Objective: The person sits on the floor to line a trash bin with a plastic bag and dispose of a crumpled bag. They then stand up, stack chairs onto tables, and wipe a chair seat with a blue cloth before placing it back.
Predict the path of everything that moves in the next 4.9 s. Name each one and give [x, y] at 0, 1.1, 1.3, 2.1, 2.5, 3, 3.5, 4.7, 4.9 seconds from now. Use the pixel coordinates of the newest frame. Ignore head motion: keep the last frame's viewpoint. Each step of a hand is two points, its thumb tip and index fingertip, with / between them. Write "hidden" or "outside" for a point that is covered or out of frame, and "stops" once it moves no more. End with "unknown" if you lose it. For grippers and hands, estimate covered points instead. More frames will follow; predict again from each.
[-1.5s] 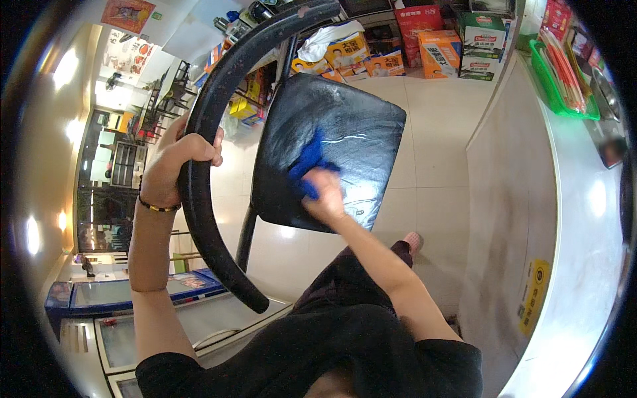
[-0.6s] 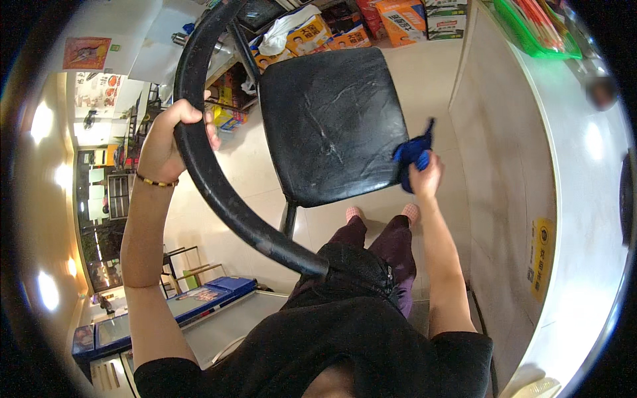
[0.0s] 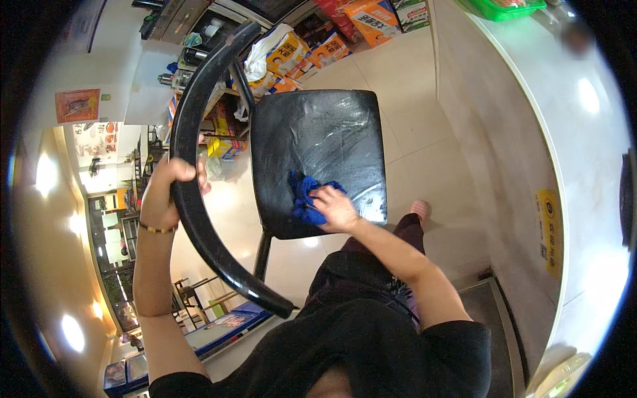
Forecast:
black chair with curved backrest: [309, 164] [291, 148] [286, 155] [286, 185] [285, 189] [257, 201] [248, 224] [317, 203] [295, 194]
blue cloth: [311, 197] [353, 83] [272, 116] [414, 92] [310, 182] [261, 176] [325, 58] [295, 218] [398, 103]
left hand: [188, 171]/[202, 140] [194, 205]/[200, 162] [188, 214]/[194, 170] [195, 232]/[201, 197] [194, 238]/[202, 195] [196, 246]/[205, 187] [193, 249]/[203, 189] [191, 271]/[194, 220] [172, 271]/[176, 209]
right hand: [323, 219]/[312, 204] [332, 97]/[342, 80] [287, 148]/[270, 130] [404, 106]/[413, 93] [341, 196]/[323, 182] [284, 204]/[263, 195] [333, 71]/[342, 48] [319, 221]/[307, 219] [397, 127]/[404, 112]

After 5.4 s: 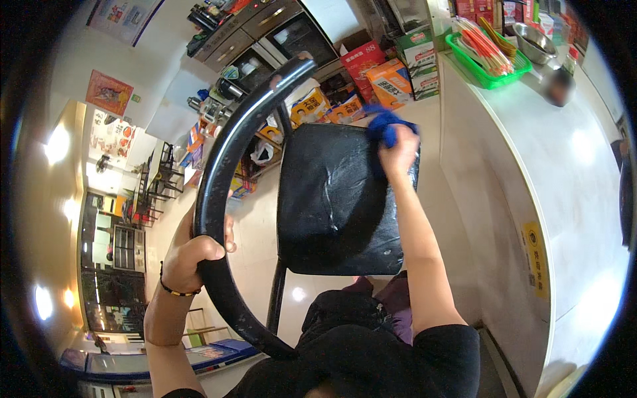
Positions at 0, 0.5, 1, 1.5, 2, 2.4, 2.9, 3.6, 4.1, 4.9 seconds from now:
black chair with curved backrest: [333, 199] [344, 209] [334, 215] [332, 205] [355, 213] [371, 231] [343, 233] [265, 279] [258, 298] [241, 292]
blue cloth: [388, 126] [305, 165] [386, 215] [399, 182] [477, 262] hidden [588, 230] [588, 230] hidden hidden
left hand: [218, 251]/[228, 199] [225, 251]/[236, 201] [223, 241]/[238, 200] [202, 246]/[211, 194] [226, 198]/[239, 176] [293, 191]/[295, 185] [286, 215]/[283, 214] [250, 276]/[248, 268] [245, 304]/[241, 302] [243, 301]/[242, 306]
right hand: [388, 142]/[390, 129] [326, 177]/[314, 164] [382, 235]/[384, 221] [396, 202]/[397, 184] [478, 269]/[491, 255] unknown

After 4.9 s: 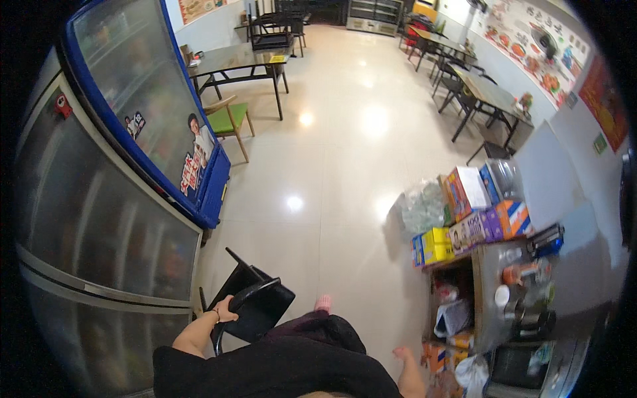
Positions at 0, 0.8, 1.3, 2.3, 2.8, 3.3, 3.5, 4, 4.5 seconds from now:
black chair with curved backrest: [254, 305] [285, 243] [287, 200] [373, 88] [426, 95] [451, 120] stops
left hand: [238, 318]/[234, 299] [285, 251]/[269, 243] [279, 201]/[263, 202] [358, 85]/[357, 85] [421, 88]/[422, 89] [438, 105]/[437, 105] [432, 108]/[431, 109] [414, 110]/[405, 111] [415, 107]/[408, 105]
right hand: [395, 351]/[395, 353] [423, 210]/[425, 213] [411, 164]/[412, 168] [432, 156]/[431, 160] [402, 173]/[400, 175] [435, 156]/[434, 160] [441, 162]/[439, 167] [464, 158]/[463, 162] [455, 164]/[454, 166]

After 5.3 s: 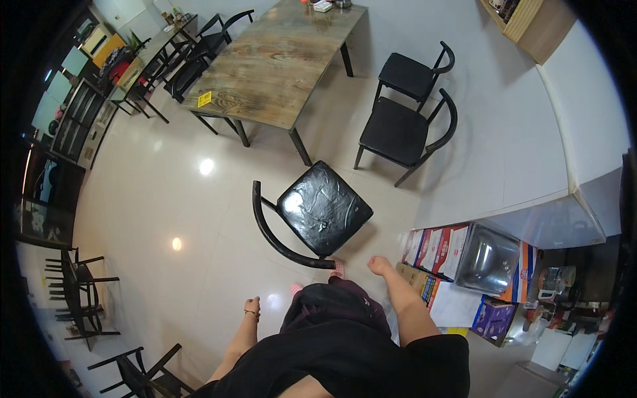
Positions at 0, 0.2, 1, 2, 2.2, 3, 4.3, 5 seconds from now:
black chair with curved backrest: [320, 211] [320, 211] [320, 209] [322, 190] stops
black chair with curved backrest: [187, 80] [187, 80] [187, 80] [187, 80] [187, 80] [187, 80] [96, 143] [74, 236]
left hand: [257, 297]/[252, 297] [274, 268]/[272, 272] [234, 322]/[238, 327] [177, 242]/[180, 244] [178, 259]/[181, 263] [146, 201]/[143, 210] [140, 192]/[140, 199] [113, 227]/[116, 236]
right hand: [367, 263]/[370, 264] [379, 269]/[382, 269] [284, 245]/[298, 225] [238, 177]/[250, 175] [190, 170]/[198, 170] [184, 118]/[195, 113] [138, 146]/[139, 145] [107, 231]/[109, 235]

